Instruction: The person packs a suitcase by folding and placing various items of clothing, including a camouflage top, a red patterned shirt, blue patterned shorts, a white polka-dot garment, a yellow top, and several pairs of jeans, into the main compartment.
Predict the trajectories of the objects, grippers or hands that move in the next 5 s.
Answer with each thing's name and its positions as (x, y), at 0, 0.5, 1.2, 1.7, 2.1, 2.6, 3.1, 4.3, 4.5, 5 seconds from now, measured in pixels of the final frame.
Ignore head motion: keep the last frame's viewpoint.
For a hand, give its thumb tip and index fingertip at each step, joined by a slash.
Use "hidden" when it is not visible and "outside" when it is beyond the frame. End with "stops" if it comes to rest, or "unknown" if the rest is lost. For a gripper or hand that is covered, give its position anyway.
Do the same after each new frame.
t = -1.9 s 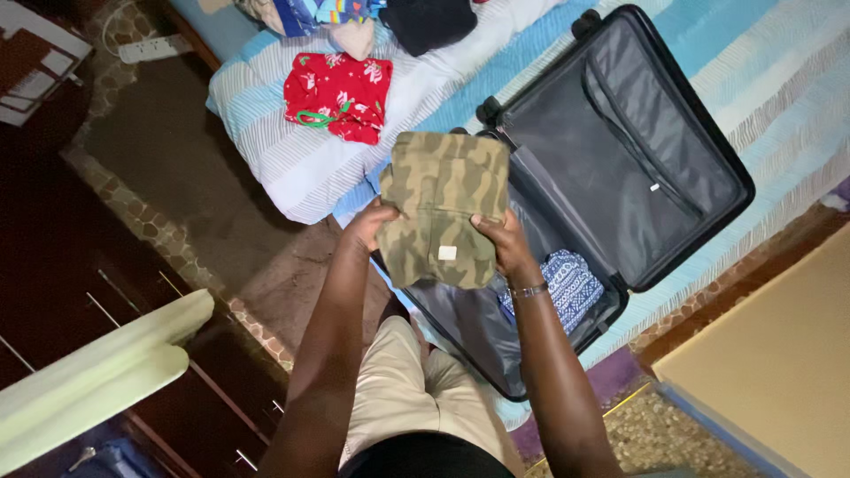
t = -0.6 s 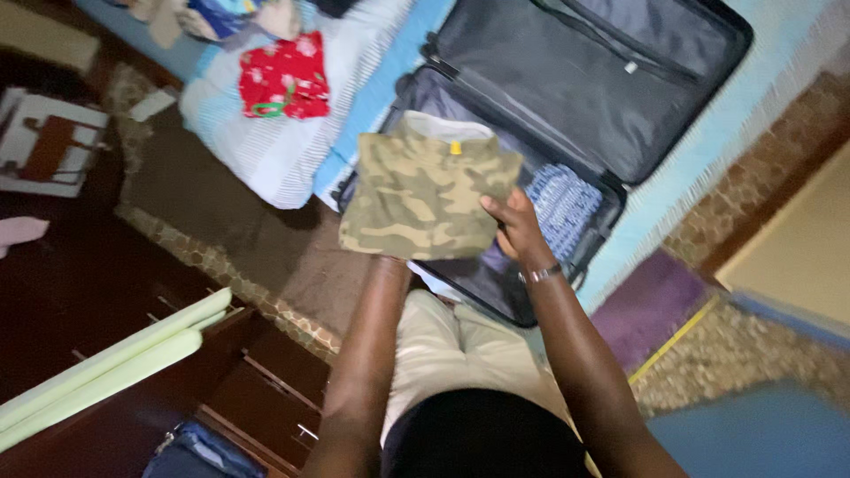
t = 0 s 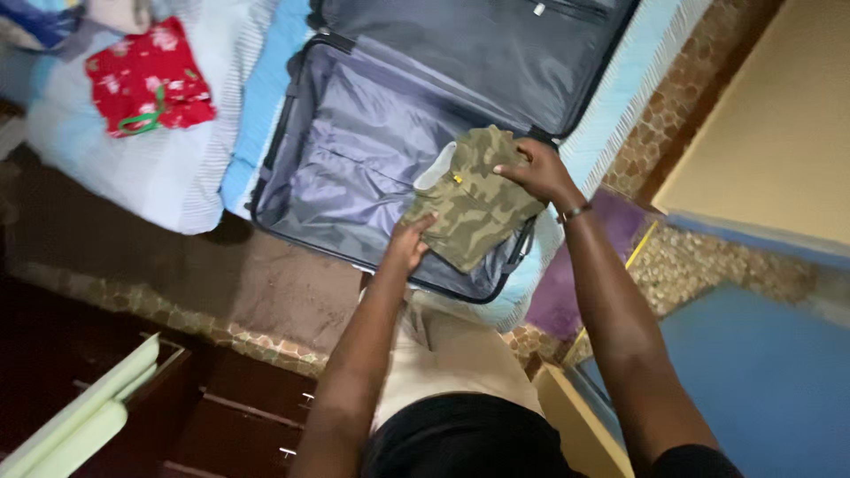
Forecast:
camouflage top: (475, 197) (501, 164) (522, 150) (518, 151) (509, 150) (511, 154) (527, 129) stops
red patterned shirt: (149, 80) (149, 80) (149, 80) (149, 80) (149, 80) (149, 80) (149, 80) (320, 45) (333, 66) (347, 112)
left hand: (432, 215)/(422, 207) (466, 217)/(461, 211) (480, 207)/(481, 196) (458, 202)/(494, 139) (457, 200)/(482, 137) (462, 209)/(458, 170) (313, 72)/(323, 73) (334, 91)/(330, 73) (343, 123)/(326, 94) (413, 183)/(381, 136)
right hand: (494, 171)/(502, 152) (505, 168)/(516, 136) (494, 182)/(510, 149) (491, 208)/(507, 167) (489, 209)/(520, 162) (491, 203)/(520, 161) (481, 194)/(491, 165) (467, 187)/(470, 166) (439, 146)/(444, 121) (388, 136)/(383, 125)

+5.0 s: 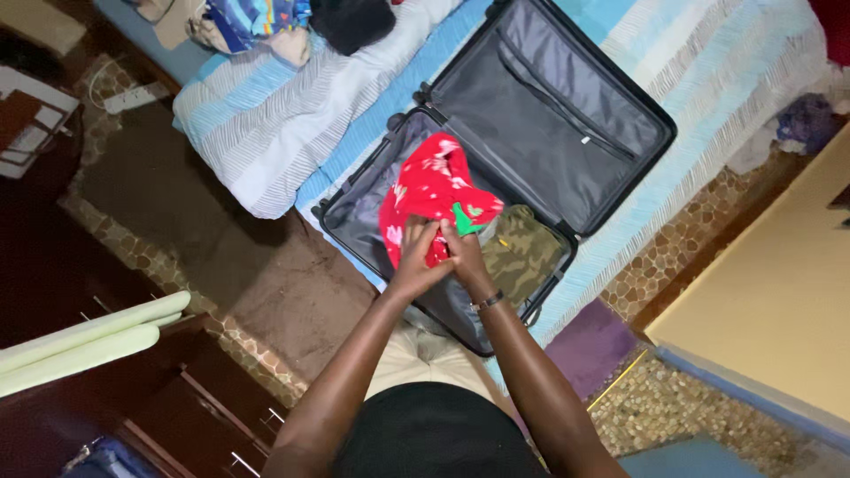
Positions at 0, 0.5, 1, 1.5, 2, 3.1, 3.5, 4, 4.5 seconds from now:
red patterned shirt: (436, 197) (444, 245) (428, 266) (430, 242) (448, 298) (512, 237) (508, 242) (502, 247) (510, 240)
left hand: (454, 261)/(439, 218) (387, 214)/(392, 206) (395, 218)/(434, 232) (376, 221)/(414, 219) (394, 276)/(418, 277) (488, 252)/(501, 229) (494, 256)/(501, 231) (465, 265)/(503, 223) (485, 242)/(510, 217)
right hand: (444, 220)/(439, 211) (476, 231)/(457, 216) (447, 281)/(429, 266) (433, 270)/(439, 225) (461, 311)/(459, 297) (502, 251)/(512, 229) (501, 251)/(518, 230) (500, 248)/(515, 228) (498, 280)/(524, 236)

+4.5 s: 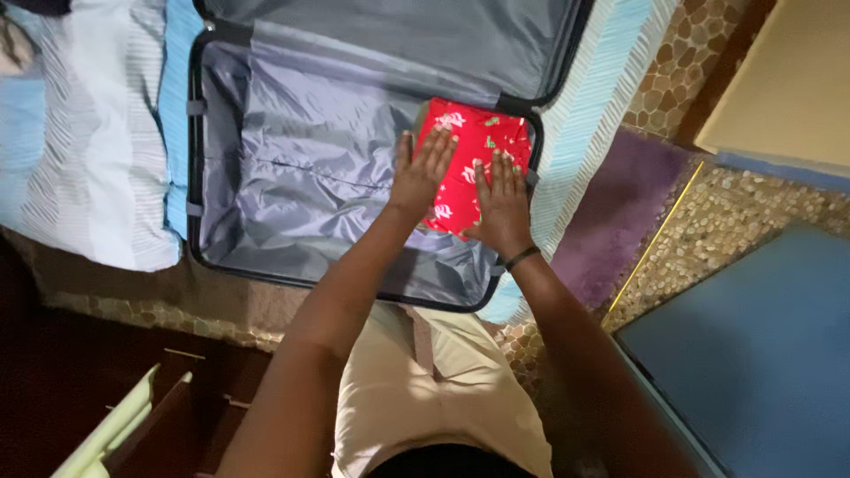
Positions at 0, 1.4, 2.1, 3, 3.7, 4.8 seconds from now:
red patterned shirt: (471, 162) (464, 186) (397, 244) stops
left hand: (436, 178)/(455, 135) (446, 282)/(444, 227) (360, 375)/(346, 332) (307, 404)/(301, 382) (182, 381)/(173, 358) outside
right hand: (464, 234)/(481, 160) (456, 232)/(475, 189) (426, 360)/(420, 329) (381, 374)/(385, 361) (256, 377)/(247, 360) (138, 389)/(135, 367)

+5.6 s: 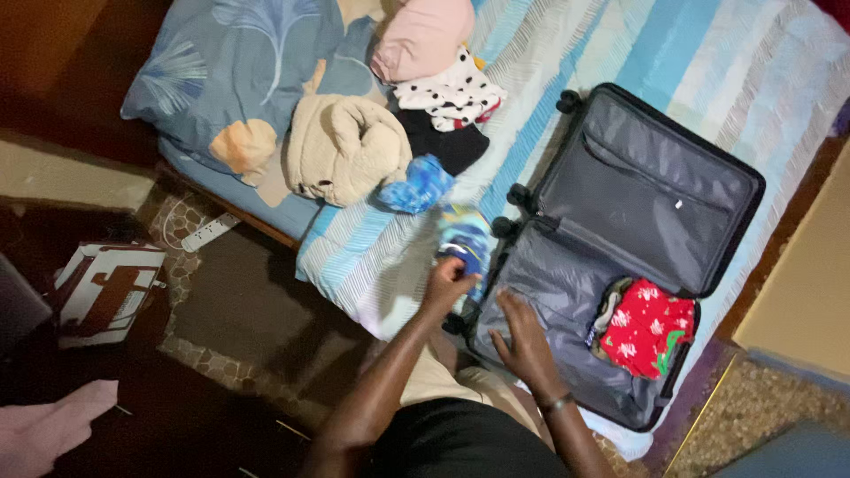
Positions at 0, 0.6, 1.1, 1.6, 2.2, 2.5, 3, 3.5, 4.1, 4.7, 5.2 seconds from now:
blue striped shorts: (464, 248) (515, 349) (528, 360) (510, 314) (508, 303) (517, 308) (517, 305) (520, 295) (542, 292) (499, 308) (526, 290)
left hand: (479, 278)/(475, 272) (531, 390)/(530, 348) (511, 379)/(513, 368) (465, 334)/(474, 322) (458, 331)/(476, 320) (459, 325)/(485, 319) (460, 322)/(484, 316) (448, 317)/(477, 310) (463, 320)/(468, 303) (463, 337)/(495, 320) (461, 342)/(473, 319)
right hand: (492, 334)/(500, 297) (534, 384)/(532, 367) (569, 383)/(566, 363) (584, 328)/(583, 322) (591, 302)/(581, 300) (604, 303)/(591, 297) (613, 291)/(598, 292) (606, 295)/(587, 286) (580, 330)/(565, 304) (625, 328)/(611, 309) (618, 308)/(611, 292)

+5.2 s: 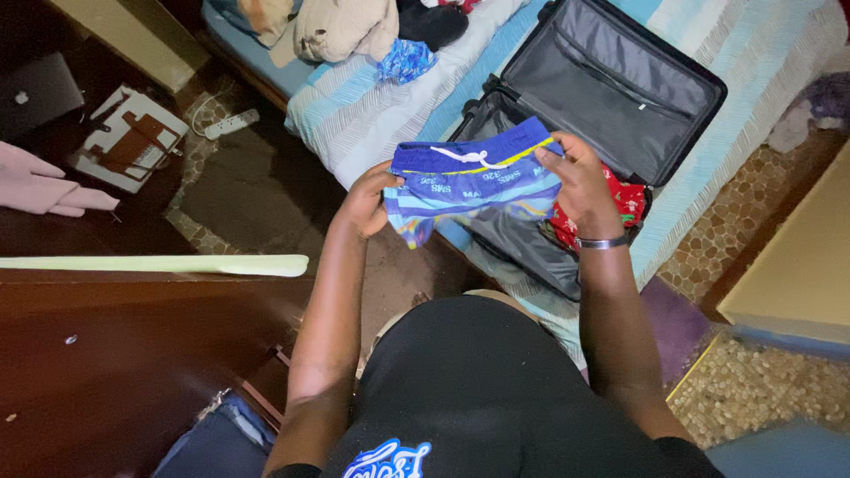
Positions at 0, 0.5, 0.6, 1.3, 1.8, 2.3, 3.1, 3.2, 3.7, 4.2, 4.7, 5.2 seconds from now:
blue striped shorts: (474, 182) (474, 185) (474, 182) (459, 156) (461, 176) (460, 178) (461, 207) (458, 207) (454, 207) (470, 236) (457, 220) (460, 214)
left hand: (398, 180)/(414, 165) (402, 152)/(409, 152) (399, 147)/(408, 151) (384, 139)/(386, 137) (346, 136)/(411, 139) (368, 181)/(402, 162) (390, 176)/(418, 182) (398, 182)/(418, 187) (386, 187)/(410, 187) (458, 239)/(471, 225) (439, 215)/(443, 214) (422, 202)/(429, 198)
right hand: (540, 152)/(537, 143) (550, 140)/(540, 134) (553, 136)/(540, 130) (545, 139)/(536, 122) (568, 119)/(518, 119) (538, 193)/(526, 144) (540, 176)/(512, 170) (519, 192)/(509, 171) (524, 187)/(511, 171) (487, 193)/(484, 175) (481, 214)/(481, 210) (505, 207)/(507, 202)

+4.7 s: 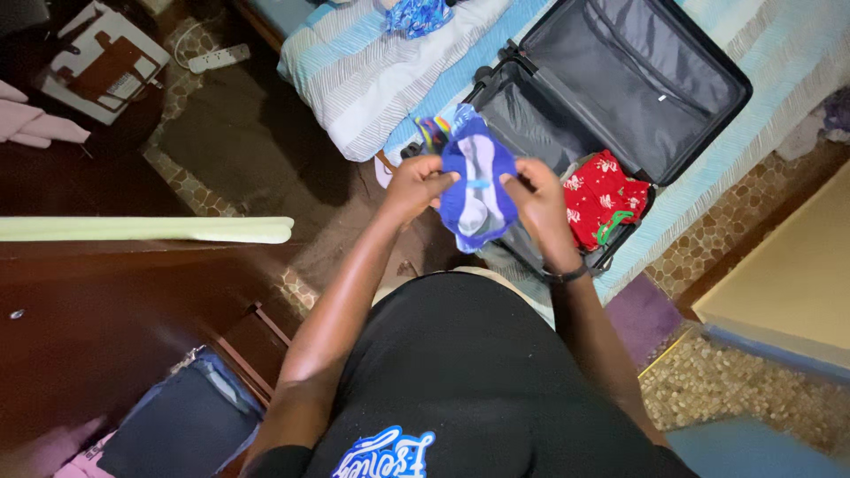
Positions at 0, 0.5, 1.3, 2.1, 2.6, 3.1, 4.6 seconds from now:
blue striped shorts: (474, 183) (479, 177) (468, 178) (476, 187) (465, 193) (500, 199) (456, 198)
left hand: (456, 177)/(460, 176) (439, 162)/(447, 158) (417, 167)/(447, 161) (405, 152)/(438, 154) (461, 196)/(465, 192) (442, 205)/(452, 196) (422, 139)/(419, 132)
right hand: (501, 178)/(502, 174) (528, 173)/(531, 168) (459, 232)/(458, 221) (552, 172)/(555, 158) (530, 180)/(556, 125) (549, 161)/(554, 152) (485, 228)/(468, 207)

